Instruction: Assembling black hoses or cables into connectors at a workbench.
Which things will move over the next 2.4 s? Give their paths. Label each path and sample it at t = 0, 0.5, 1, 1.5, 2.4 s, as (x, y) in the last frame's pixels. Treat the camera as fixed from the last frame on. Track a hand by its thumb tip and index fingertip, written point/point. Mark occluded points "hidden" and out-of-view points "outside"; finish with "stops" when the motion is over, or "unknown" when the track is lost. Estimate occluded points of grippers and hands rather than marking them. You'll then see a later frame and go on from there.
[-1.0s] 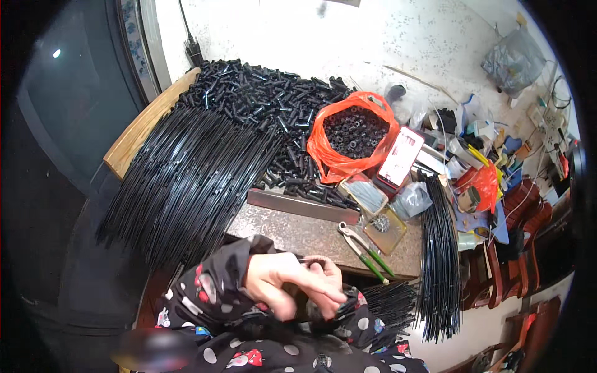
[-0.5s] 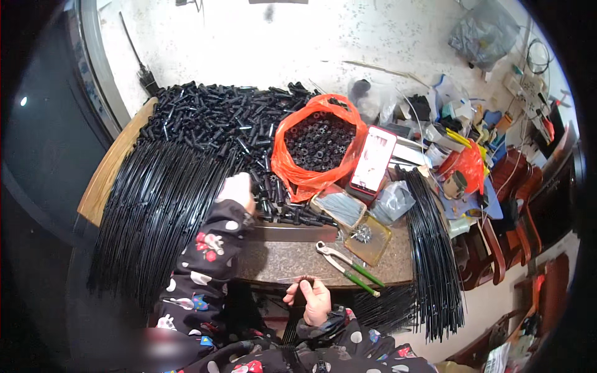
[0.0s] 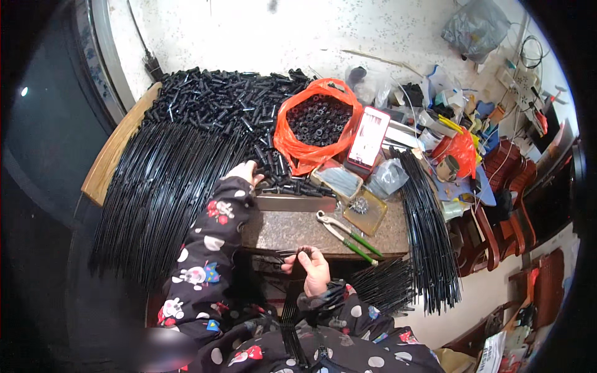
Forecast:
bundle of thin black rods: (292, 297) (297, 309) (293, 303) (295, 298) (286, 307)
left hand: (259, 175)/(253, 165) (225, 162)/(222, 161) (235, 176)/(235, 168) (239, 179)/(237, 173) (284, 226)/(287, 228)
right hand: (301, 253)/(299, 251) (311, 261)/(308, 258) (305, 257)/(302, 253) (299, 258)/(297, 254) (294, 261)/(295, 256)

